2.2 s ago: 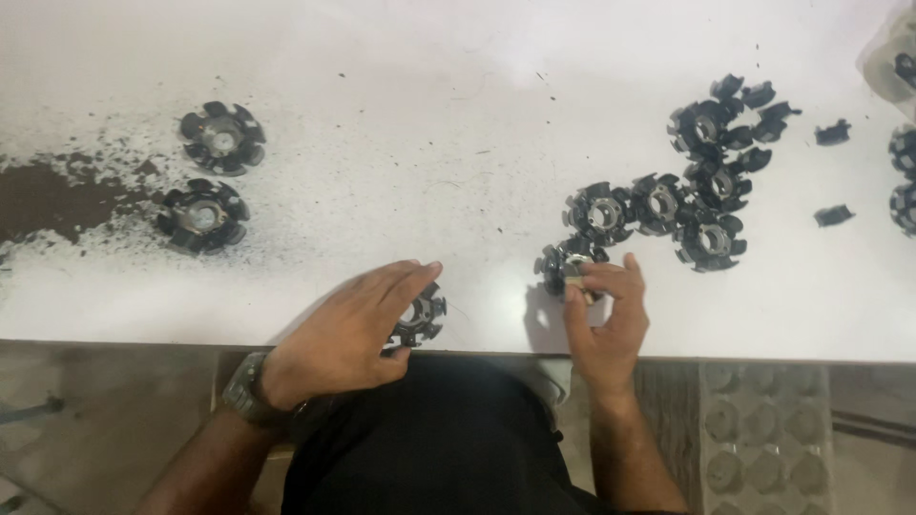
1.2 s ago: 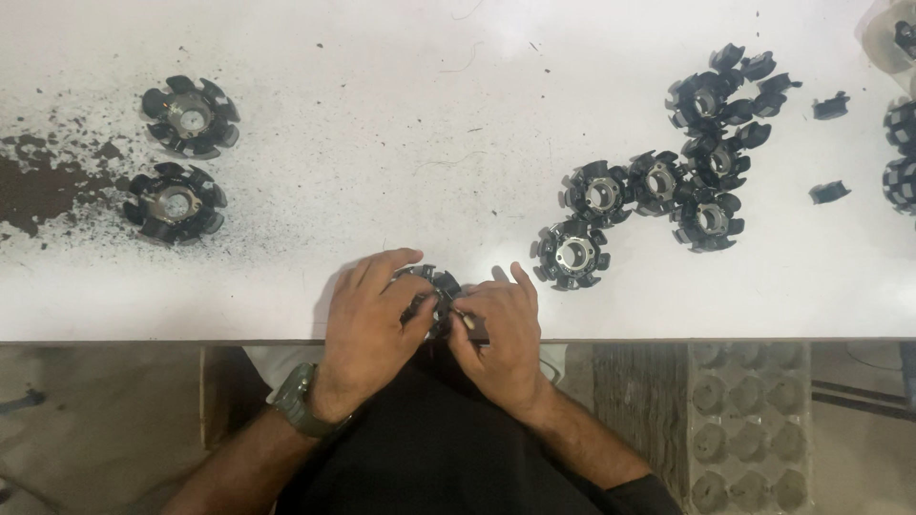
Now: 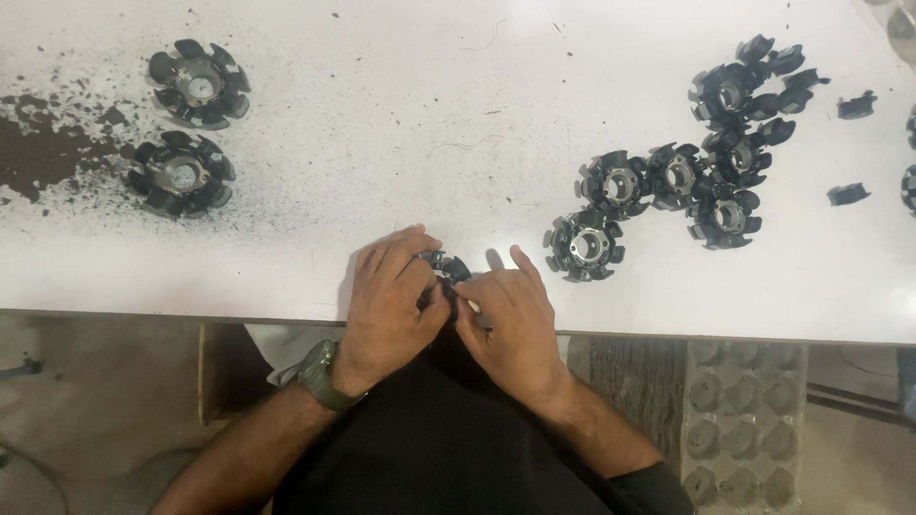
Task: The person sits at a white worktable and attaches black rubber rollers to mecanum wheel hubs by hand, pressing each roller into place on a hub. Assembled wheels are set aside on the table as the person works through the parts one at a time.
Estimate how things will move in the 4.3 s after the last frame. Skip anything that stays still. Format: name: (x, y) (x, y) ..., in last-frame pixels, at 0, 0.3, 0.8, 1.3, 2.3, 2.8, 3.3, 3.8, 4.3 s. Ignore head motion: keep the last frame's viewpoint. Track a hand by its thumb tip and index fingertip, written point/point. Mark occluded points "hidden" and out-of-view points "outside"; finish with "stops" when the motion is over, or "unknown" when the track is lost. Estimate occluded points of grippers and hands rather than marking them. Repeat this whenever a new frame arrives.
black wheel hub with metal center: (441, 283) (436, 287) (434, 287) (438, 290) (444, 288) (537, 180) stops
black wheel hub with metal center: (180, 173) (180, 173) (180, 173) (180, 173) (180, 173) (180, 173) (436, 272) (456, 278) (436, 273)
small blade with yellow grip: (471, 303) (485, 297) (480, 293) (478, 304) (510, 268) (526, 249) (493, 279) (475, 294) (466, 291)
left hand: (435, 287)/(432, 285) (421, 288)/(409, 273) (422, 280)/(422, 258) (427, 277)/(427, 256) (420, 302)/(424, 285) (274, 266)/(166, 179) (458, 311)/(410, 223) (432, 278)/(428, 263) (433, 284)/(432, 272)
right hand: (463, 302)/(464, 290) (475, 293)/(480, 281) (469, 288)/(475, 278) (463, 300)/(468, 288) (457, 292)/(455, 281) (525, 260)/(536, 251) (494, 292)/(506, 282) (466, 297)/(473, 285) (458, 291)/(461, 277)

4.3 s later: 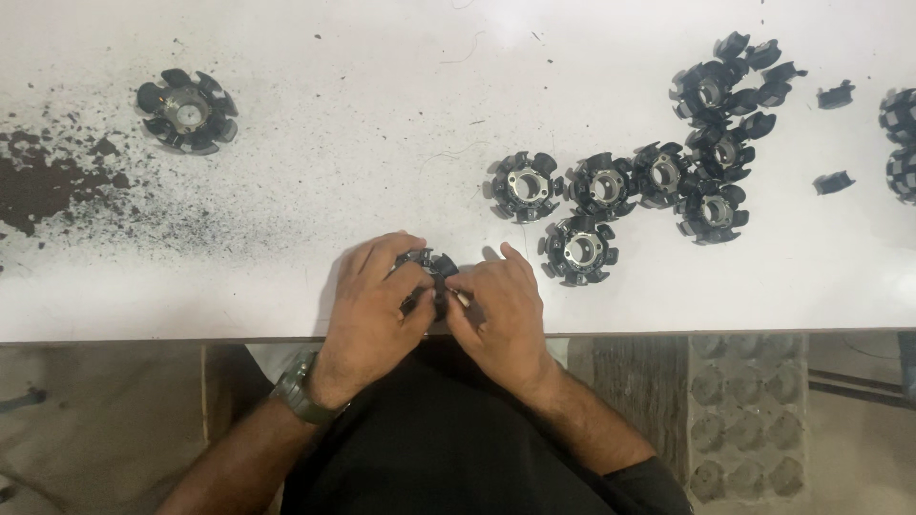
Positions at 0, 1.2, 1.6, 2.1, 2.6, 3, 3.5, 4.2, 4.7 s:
black wheel hub with metal center: (426, 283) (410, 291) (423, 279) (435, 281) (441, 280) (438, 281) (436, 286) (452, 285) (515, 211)
left hand: (429, 292)/(427, 281) (398, 276)/(382, 266) (422, 272)/(416, 250) (424, 274)/(429, 247) (430, 278)/(433, 258) (421, 269)/(418, 260) (415, 287)/(409, 278) (439, 300)/(431, 291) (260, 113)/(140, 9)
right hand: (454, 298)/(456, 285) (462, 289)/(466, 281) (456, 284)/(458, 275) (459, 281)/(463, 270) (461, 280)/(464, 269) (452, 291)/(455, 276) (447, 288)/(449, 277) (458, 289)/(463, 281) (473, 298)/(476, 287)

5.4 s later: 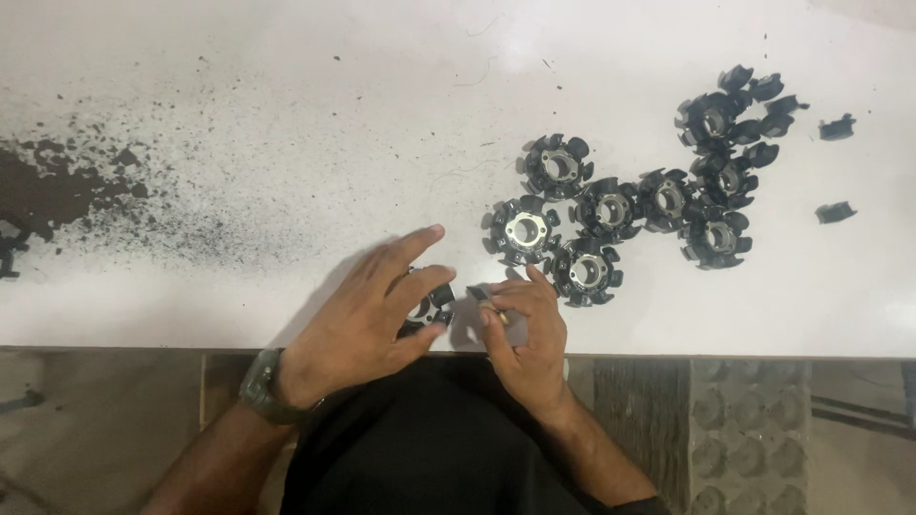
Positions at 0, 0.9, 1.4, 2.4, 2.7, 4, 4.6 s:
black wheel hub with metal center: (425, 300) (421, 305) (423, 307) (394, 317) (393, 316) (387, 323) (422, 323)
small blade with yellow grip: (488, 302) (456, 326) (455, 325) hidden hidden hidden hidden
left hand: (437, 336)/(442, 269) (419, 308)/(416, 295) (425, 306)/(420, 297) (408, 327)/(404, 312) (407, 325)/(402, 314) (383, 315)/(388, 298) (407, 306)/(410, 290)
right hand: (488, 311)/(496, 301) (444, 320)/(447, 309) (443, 323)/(450, 312) (423, 342)/(431, 334) (427, 341)/(435, 332) (440, 333)/(452, 321) (444, 328)/(452, 318)

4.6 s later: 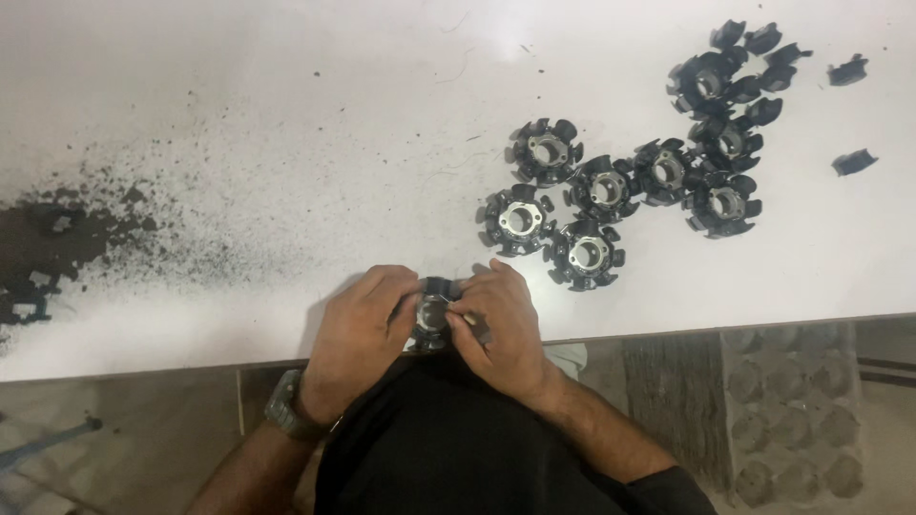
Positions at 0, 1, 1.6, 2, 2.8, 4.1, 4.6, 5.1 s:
black wheel hub with metal center: (517, 219) (517, 219) (517, 219) (517, 219) (517, 219) (638, 211) (752, 257) (824, 254)
black wheel hub with metal center: (431, 313) (428, 315) (427, 323) (448, 330) (564, 225) (657, 201) (770, 249) (844, 244)
black wheel hub with metal center: (584, 253) (584, 253) (584, 253) (584, 253) (625, 265) (857, 112) outside outside
black wheel hub with metal center: (603, 189) (603, 189) (603, 189) (603, 189) (603, 189) (625, 223) (736, 266) (800, 263)
black wheel hub with metal center: (721, 203) (721, 203) (721, 203) (721, 203) (721, 203) (819, 119) outside outside
black wheel hub with metal center: (726, 142) (726, 142) (726, 142) (726, 142) (726, 142) (797, 125) outside outside
small blade with yellow grip: hidden hidden hidden (526, 346) (463, 294) stops
left hand: (413, 298)/(413, 282) (410, 313)/(408, 303) (408, 324)/(403, 310) (463, 370)/(459, 287) (550, 269)/(574, 185) (634, 252)/(672, 165) (724, 301)/(794, 219) (765, 268)/(861, 191)
right hand: (450, 315)/(455, 304) (437, 325)/(442, 313) (435, 331)/(439, 323) (528, 355)/(536, 350) (569, 300)/(605, 274) (735, 136)/(783, 119) (793, 265)/(889, 250) (759, 260)/(863, 223)

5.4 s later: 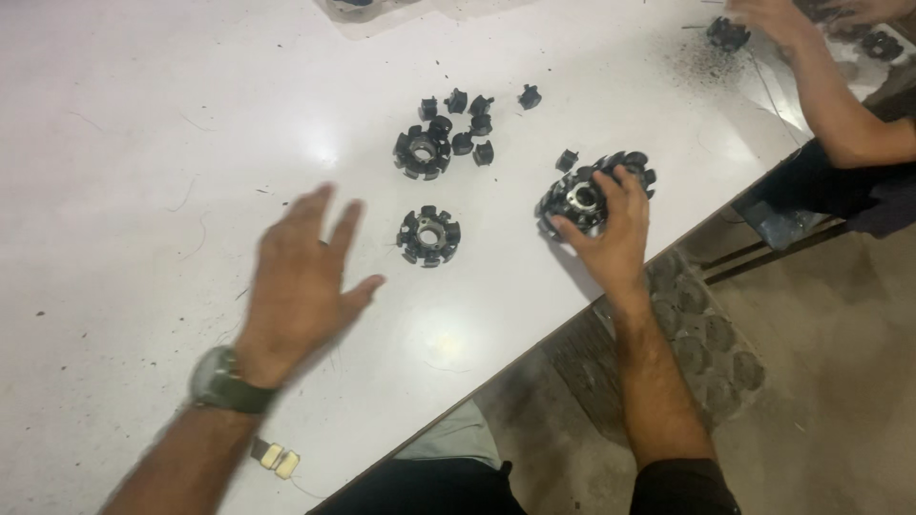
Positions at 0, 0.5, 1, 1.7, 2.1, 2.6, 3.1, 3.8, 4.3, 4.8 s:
black wheel hub with metal center: (352, 255) (437, 210) (442, 231) (429, 140) (588, 220) (654, 74) stops
black wheel hub with metal center: (574, 206) (600, 150) (600, 150) (600, 150) (600, 150) hidden hidden hidden hidden hidden
black wheel hub with metal center: (582, 197) (614, 142) (614, 142) (614, 142) (614, 142) hidden hidden hidden hidden hidden
black wheel hub with metal center: (561, 215) (586, 158) (586, 158) (586, 158) (586, 158) hidden hidden hidden hidden hidden
black wheel hub with metal center: (429, 236) (429, 236) (427, 241) (420, 148) (578, 225) (647, 82) stops
black wheel hub with metal center: (422, 150) (422, 150) (422, 150) (415, 156) (569, 230) (637, 90) stops
small blade with yellow grip: (276, 458) (276, 458) (276, 458) (276, 458) (276, 458) (276, 458) (302, 427) (190, 382) (237, 489) (309, 416)
left hand: (376, 286)/(353, 209) (459, 258)/(442, 181) (342, 314)/(317, 232) (215, 481)/(195, 439) (184, 496)/(155, 459) outside/(112, 498) (82, 263)/(21, 215) outside/(281, 472) outside outside
right hand: (555, 222)/(600, 173) (522, 201)/(527, 185) (437, 273)/(448, 235) (407, 174)/(423, 139) (572, 247)/(603, 222) (369, 395)/(367, 381) (300, 431)/(291, 424) (171, 402)/(186, 394) (235, 501)/(243, 495) (308, 426)/(320, 420)

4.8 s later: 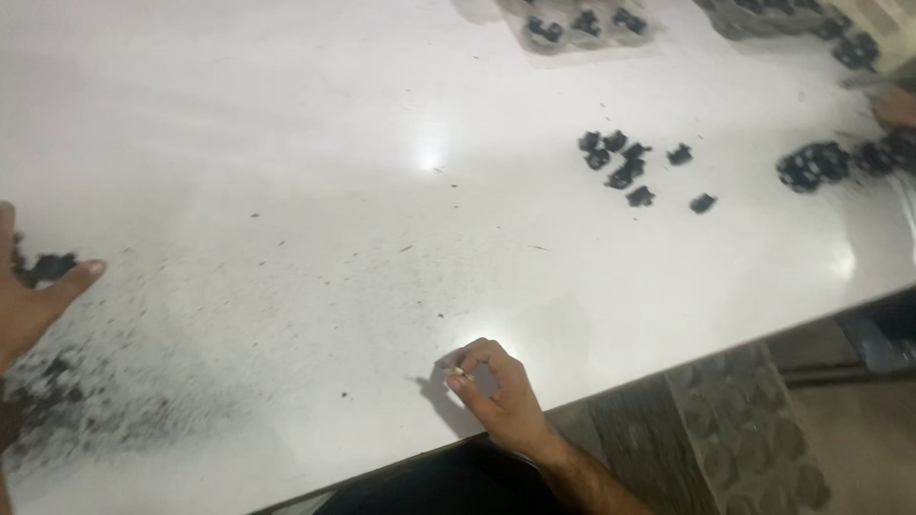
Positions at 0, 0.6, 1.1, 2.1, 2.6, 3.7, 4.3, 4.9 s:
small blade with yellow grip: (454, 372) (499, 352) (509, 354) (499, 356) (467, 377) (486, 429) (494, 444) (490, 444)
small black roller piece: hidden (407, 357) (453, 372) (475, 417) (467, 412) (461, 406) stops
small black roller piece: hidden (389, 307) (434, 319) stops
left hand: (130, 224)/(26, 177) (424, 368)/(429, 316) (406, 394)/(389, 374) (464, 438)/(470, 408) (447, 438)/(459, 403) (455, 430)/(443, 412) (453, 433)/(451, 421) (456, 423)/(447, 413)
right hand: (452, 380)/(463, 378) (501, 364)/(510, 351) (513, 362)/(519, 343) (501, 366)/(502, 359) (461, 434)/(462, 392) (478, 429)/(486, 417) (472, 433)/(478, 420) (470, 435)/(474, 426)

